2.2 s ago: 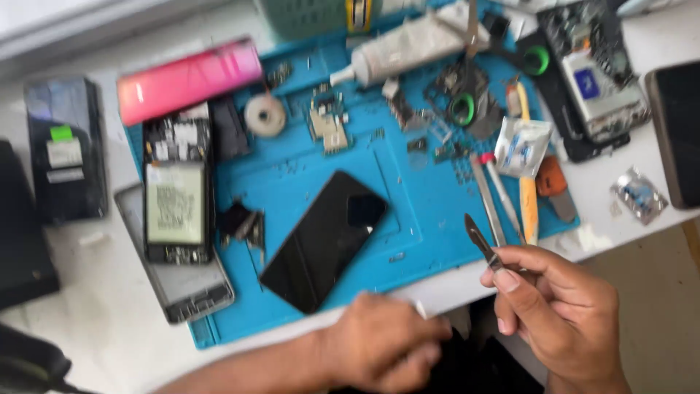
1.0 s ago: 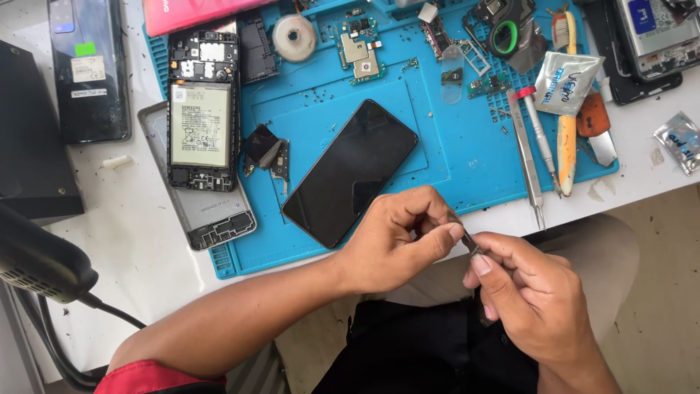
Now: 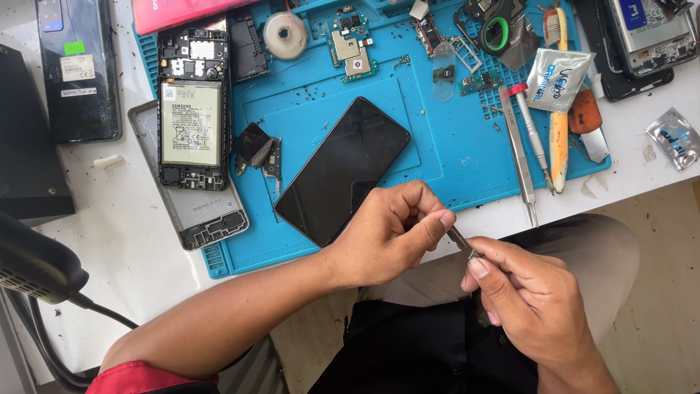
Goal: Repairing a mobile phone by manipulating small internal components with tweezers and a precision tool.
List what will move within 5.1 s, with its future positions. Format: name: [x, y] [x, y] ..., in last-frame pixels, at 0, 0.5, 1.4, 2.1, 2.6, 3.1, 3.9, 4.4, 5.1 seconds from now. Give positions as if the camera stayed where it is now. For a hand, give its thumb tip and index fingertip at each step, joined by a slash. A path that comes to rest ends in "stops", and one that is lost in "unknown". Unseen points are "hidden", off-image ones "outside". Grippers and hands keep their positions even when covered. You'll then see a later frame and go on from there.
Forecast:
metal scalpel: [472, 254] [471, 254] [484, 247] [470, 247] [461, 241] [456, 239] [463, 237] [471, 239] [471, 239]
left hand: [450, 216]/[437, 229] [451, 216]/[438, 229] [459, 228]/[457, 212] [461, 236]/[457, 233] [452, 229]/[447, 231] [450, 227]/[441, 231] [452, 226]/[447, 225] [458, 235]/[457, 228] [463, 243]/[461, 231]
right hand: [477, 265]/[464, 246] [476, 265]/[463, 245] [483, 263]/[482, 230] [464, 262]/[472, 232] [454, 253]/[465, 226] [451, 253]/[458, 227] [463, 258]/[462, 226] [473, 255]/[461, 232] [476, 256]/[475, 237]

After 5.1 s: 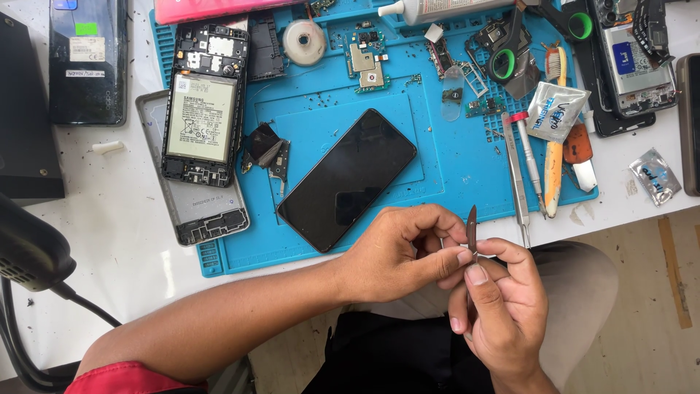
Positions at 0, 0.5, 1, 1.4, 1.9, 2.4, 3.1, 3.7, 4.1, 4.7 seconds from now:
metal scalpel: [472, 254] [470, 265] [473, 264] [472, 265] [478, 273] [482, 283] [492, 291] [486, 281] [485, 280] [482, 276]
left hand: [470, 256]/[467, 245] [458, 231]/[455, 235] [462, 234]/[451, 241] [461, 234]/[449, 241] [466, 240]/[459, 248] [468, 249]/[458, 253] [470, 281]/[475, 271] [466, 269]/[463, 261] [468, 269]/[464, 265] [465, 260]/[462, 259]
right hand: [476, 271]/[476, 253] [476, 277]/[467, 258] [479, 275]/[466, 268] [477, 273]/[458, 274] [481, 284]/[464, 271] [487, 292]/[470, 288] [480, 286]/[477, 291] [485, 273]/[476, 280] [482, 274]/[475, 282] [480, 277]/[466, 277]

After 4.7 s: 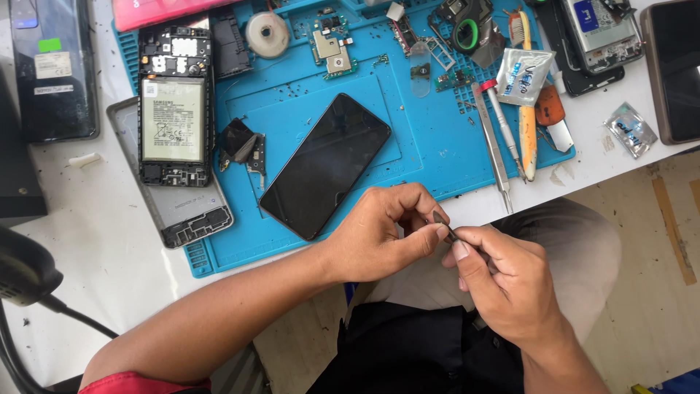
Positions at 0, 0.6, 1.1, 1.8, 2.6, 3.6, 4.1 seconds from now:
metal scalpel: [464, 244] [462, 235] [455, 224] [452, 228] [459, 213] [503, 216] [483, 223]
left hand: [444, 229]/[441, 229] [446, 226]/[440, 220] [439, 206]/[432, 204] [432, 191]/[431, 204] [448, 215]/[450, 205] [392, 171]/[393, 171] [371, 180]/[378, 195]
right hand: [462, 246]/[449, 248] [457, 234]/[452, 240] [461, 235]/[437, 227] [460, 240]/[440, 215] [463, 231]/[462, 209] [500, 233]/[506, 218] [486, 239]/[483, 220]

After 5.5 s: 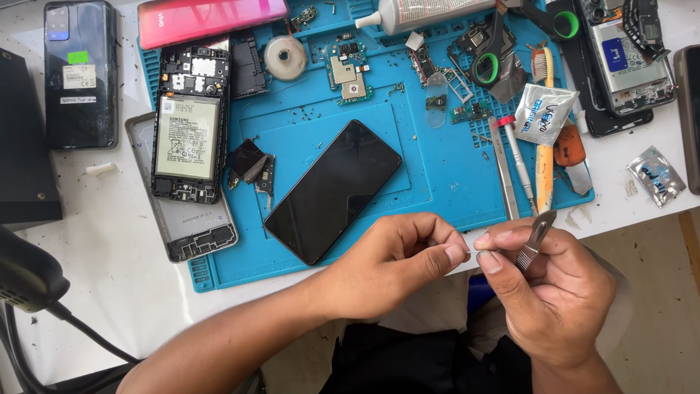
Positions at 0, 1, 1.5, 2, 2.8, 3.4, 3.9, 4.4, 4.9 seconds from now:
metal scalpel: [529, 252] [487, 264] [501, 257] [515, 241] [522, 240] [516, 270] [512, 263] [493, 285] [492, 290]
tiny thin metal strip: [472, 253] [465, 255] [468, 271] [471, 269] [470, 270] [464, 267] [469, 266] [475, 267] [476, 272]
left hand: [460, 250]/[461, 260] [455, 253]/[455, 275] [451, 274]/[458, 288] [459, 273]/[464, 287] [460, 273]/[470, 287] [454, 271]/[459, 274] [459, 272]/[462, 274] [460, 269]/[466, 273] [461, 272]/[473, 274]
right hand: [487, 254]/[499, 241] [491, 279]/[480, 234] [485, 271]/[484, 249] [484, 264]/[491, 241] [486, 270]/[495, 244] [480, 268]/[488, 255] [480, 269]/[490, 251] [495, 297]/[479, 243] [497, 305]/[480, 256]

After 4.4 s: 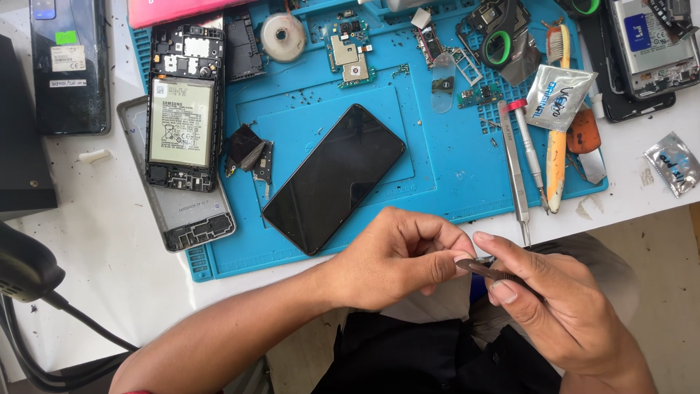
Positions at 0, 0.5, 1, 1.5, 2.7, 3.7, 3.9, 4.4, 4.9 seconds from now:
metal scalpel: [501, 277] [500, 282] [501, 282] [486, 260] [467, 236] [467, 233] [466, 232] [462, 232] [468, 239]
tiny thin metal strip: [482, 259] [484, 264] [485, 265] hidden [455, 226] [454, 219] [454, 218] [448, 211] [455, 217]
left hand: [466, 260]/[472, 265] [467, 264]/[480, 266] [466, 264]/[477, 268] [456, 254]/[467, 247] [446, 236]/[457, 228] [444, 229]/[449, 228] [443, 229]/[450, 228] [438, 223]/[447, 224] [441, 229]/[447, 233]
right hand: [502, 290]/[487, 233] [504, 297]/[488, 247] [507, 297]/[488, 248] [490, 278]/[464, 224] [471, 251]/[460, 199] [469, 244]/[455, 213] [468, 247]/[454, 215] [466, 244]/[455, 216] [468, 251]/[460, 217]

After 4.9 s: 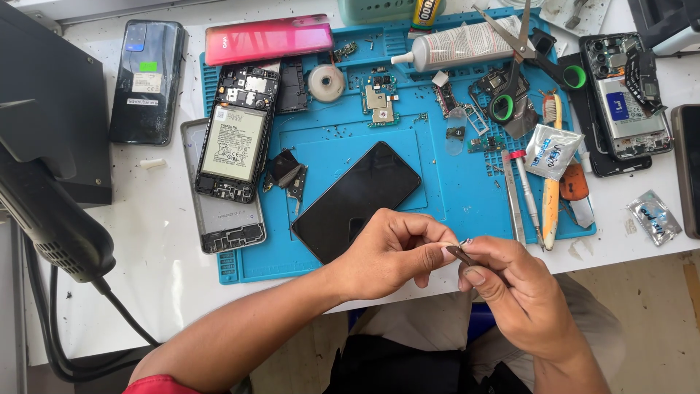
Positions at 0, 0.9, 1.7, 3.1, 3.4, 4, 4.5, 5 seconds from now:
metal scalpel: [474, 265] [483, 280] [476, 285] [472, 280] [486, 279] [513, 264] [515, 254] [512, 252]
tiny thin metal strip: [464, 242] [468, 261] [466, 261] [458, 261] [465, 259] [470, 270] [474, 264] [471, 255]
left hand: [452, 251]/[456, 255] [458, 266]/[459, 270] [457, 269]/[455, 275] [448, 271]/[454, 272] [455, 266]/[457, 273] [457, 278]/[457, 281] [463, 264]/[465, 271] [460, 262]/[463, 261]
right hand: [473, 276]/[467, 245] [485, 292]/[474, 256] [481, 292]/[469, 266] [476, 290]/[466, 266] [495, 291]/[478, 252] [486, 273]/[485, 264] [492, 262]/[494, 255] [485, 259]/[492, 251]

